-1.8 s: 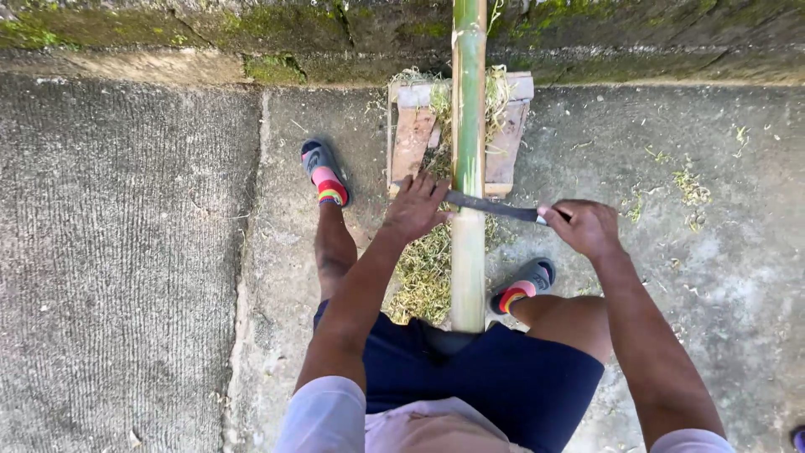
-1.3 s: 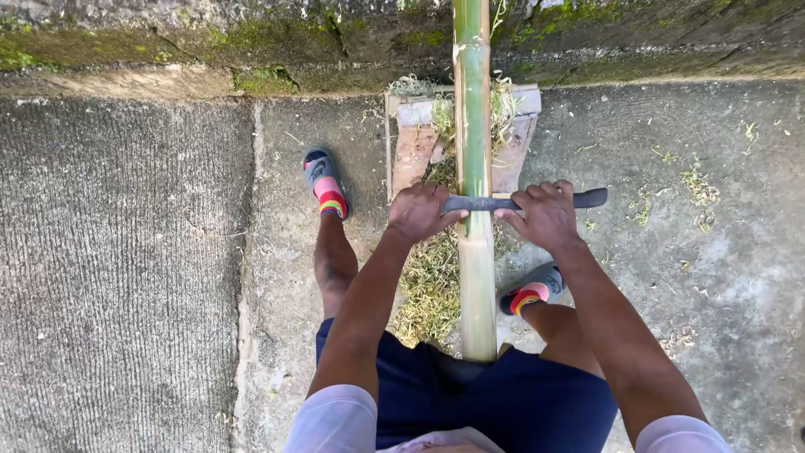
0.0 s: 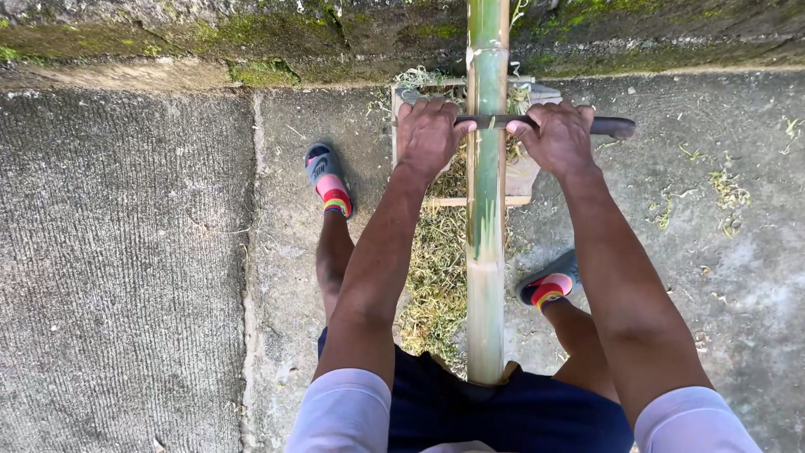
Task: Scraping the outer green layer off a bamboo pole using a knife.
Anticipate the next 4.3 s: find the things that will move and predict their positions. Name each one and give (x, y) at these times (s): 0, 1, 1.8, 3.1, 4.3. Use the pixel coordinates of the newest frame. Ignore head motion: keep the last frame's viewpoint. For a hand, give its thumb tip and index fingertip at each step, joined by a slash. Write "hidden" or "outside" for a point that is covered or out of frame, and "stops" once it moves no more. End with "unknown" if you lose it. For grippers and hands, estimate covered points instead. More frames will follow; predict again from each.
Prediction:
long knife with dark handle: (518, 123) (512, 239) (524, 121) (511, 239) (528, 177)
left hand: (476, 128)/(453, 122) (470, 245)/(446, 238) (477, 126)/(452, 124) (470, 244)/(447, 238) (484, 178)/(461, 172)
right hand: (505, 127)/(527, 129) (500, 242)/(518, 240) (508, 125)/(532, 129) (498, 242)/(518, 244) (512, 181)/(523, 180)

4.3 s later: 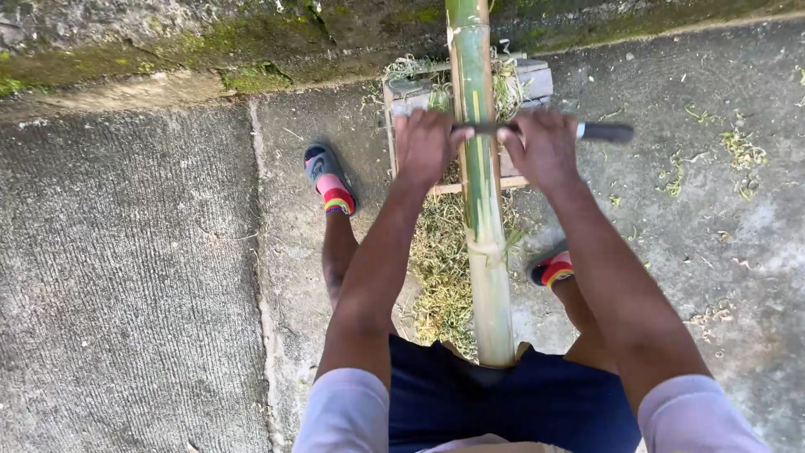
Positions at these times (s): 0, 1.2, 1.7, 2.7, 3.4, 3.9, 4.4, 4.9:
long knife with dark handle: (518, 128) (507, 84) (509, 141) (518, 132) (512, 97) (514, 167) (527, 212) (534, 86)
left hand: (473, 135)/(450, 132) (470, 90)/(444, 78) (471, 149)/(448, 140) (480, 135)/(456, 132) (471, 103)/(443, 90) (472, 170)/(450, 162) (478, 218)/(456, 210) (492, 91)/(468, 82)
right hand: (502, 134)/(513, 133) (486, 88)/(509, 89) (488, 140)/(507, 134) (492, 135)/(513, 137) (483, 103)/(505, 105) (485, 171)/(505, 171) (498, 215)/(515, 219) (507, 89)/(530, 92)

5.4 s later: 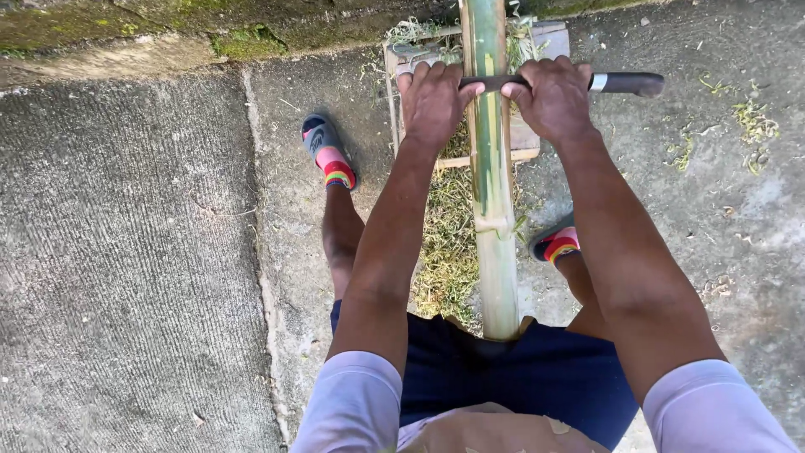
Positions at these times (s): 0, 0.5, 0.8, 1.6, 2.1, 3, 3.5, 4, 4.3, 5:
long knife with dark handle: (533, 83) (527, 168) (534, 218) (535, 62) (532, 90) (524, 193) (532, 230) (536, 72) (533, 82) (525, 140)
left hand: (485, 90)/(456, 84) (478, 171)/(456, 166) (483, 222)/(462, 214) (480, 74)/(452, 68) (476, 101)/(449, 98) (472, 201)/(450, 194) (477, 236)/(455, 233) (481, 81)/(454, 76) (473, 97)/(447, 89) (465, 154)/(441, 140)
right hand: (502, 91)/(523, 89) (494, 170)/(516, 172) (504, 218)/(522, 215) (496, 71)/(516, 67) (494, 100)/(512, 93) (492, 199)/(510, 197) (501, 236)/(512, 231) (505, 82)/(525, 84) (498, 93)/(518, 91) (485, 150)/(504, 144)

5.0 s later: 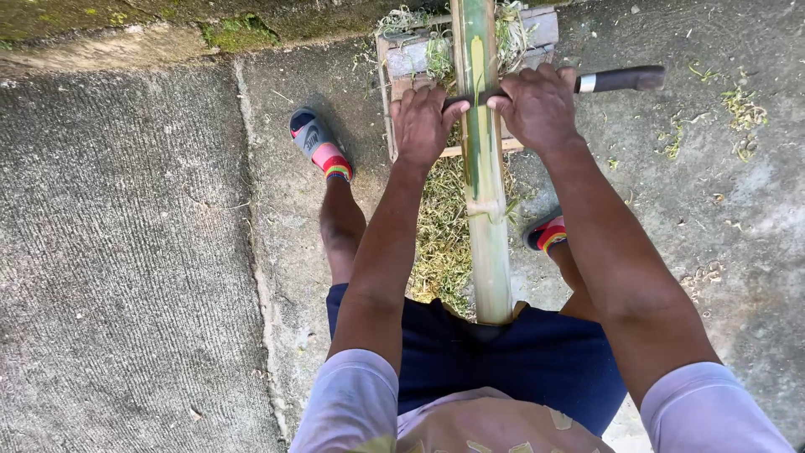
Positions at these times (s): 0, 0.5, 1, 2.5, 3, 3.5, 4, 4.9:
long knife with dark handle: (528, 91) (523, 146) (528, 223) (519, 113) (516, 181) (521, 188) (522, 75) (511, 122)
left hand: (468, 107)/(443, 96) (468, 160)/(445, 156) (472, 232)/(446, 231) (475, 108)/(456, 90) (478, 178)/(459, 162) (476, 188)/(458, 171) (471, 70)/(454, 52) (469, 124)/(444, 111)
right hand: (488, 102)/(506, 97) (488, 156)/(504, 152) (496, 231)/(509, 228) (494, 115)/(507, 117) (495, 182)/(507, 180) (500, 189)/(511, 189) (493, 74)/(509, 78) (487, 127)/(500, 122)

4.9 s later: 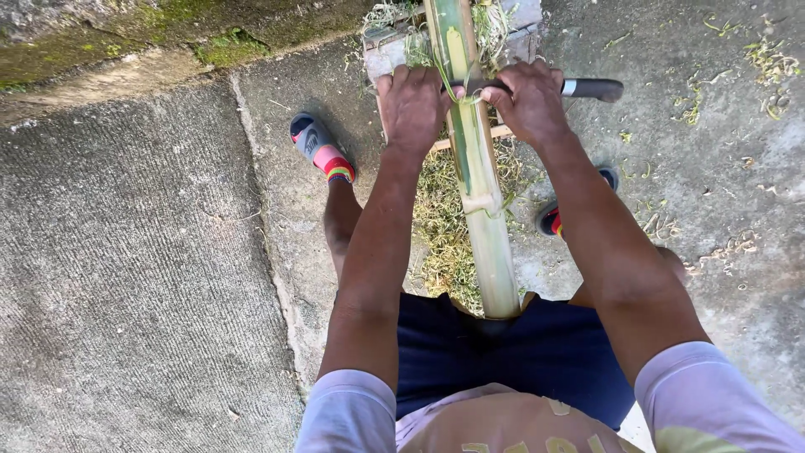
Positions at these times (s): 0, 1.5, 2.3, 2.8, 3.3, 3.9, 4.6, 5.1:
long knife with dark handle: (507, 87) (514, 61) (527, 178) (531, 102) (522, 12) (518, 60) (524, 147) (531, 152)
left hand: (461, 94)/(435, 83) (471, 64)/(443, 53) (477, 188)/(458, 180) (465, 123)/(447, 121) (453, 42)/(430, 42) (454, 87)/(432, 87) (451, 171)/(443, 167) (457, 174)/(446, 173)
right hand: (482, 95)/(497, 88) (486, 64)/(504, 65) (503, 183)/(514, 179) (490, 107)/(508, 114) (480, 33)/(494, 22) (473, 78)/(490, 67) (483, 163)/(500, 155) (492, 170)/(504, 167)

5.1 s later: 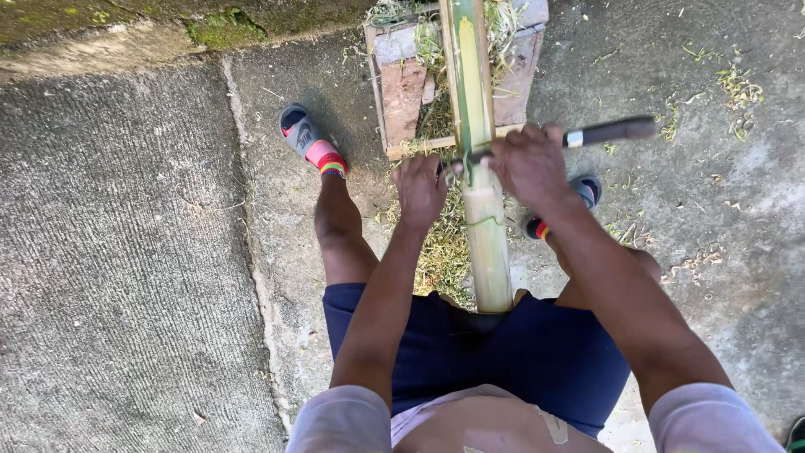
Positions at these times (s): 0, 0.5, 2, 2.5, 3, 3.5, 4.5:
long knife with dark handle: (523, 148) (525, 28) (517, 169) (523, 151) (514, 58) (508, 124) (510, 105)
left hand: (450, 167)/(440, 166) (459, 54)/(434, 44) (461, 182)/(441, 178) (464, 166)/(443, 162) (449, 75)/(424, 71) (449, 137)/(425, 136) (449, 119)/(429, 110)
right hand: (486, 163)/(498, 161) (483, 45)/(497, 36) (483, 180)/(496, 175) (490, 161)/(502, 162) (477, 72)/(488, 61) (470, 135)/(483, 128) (473, 113)/(490, 115)

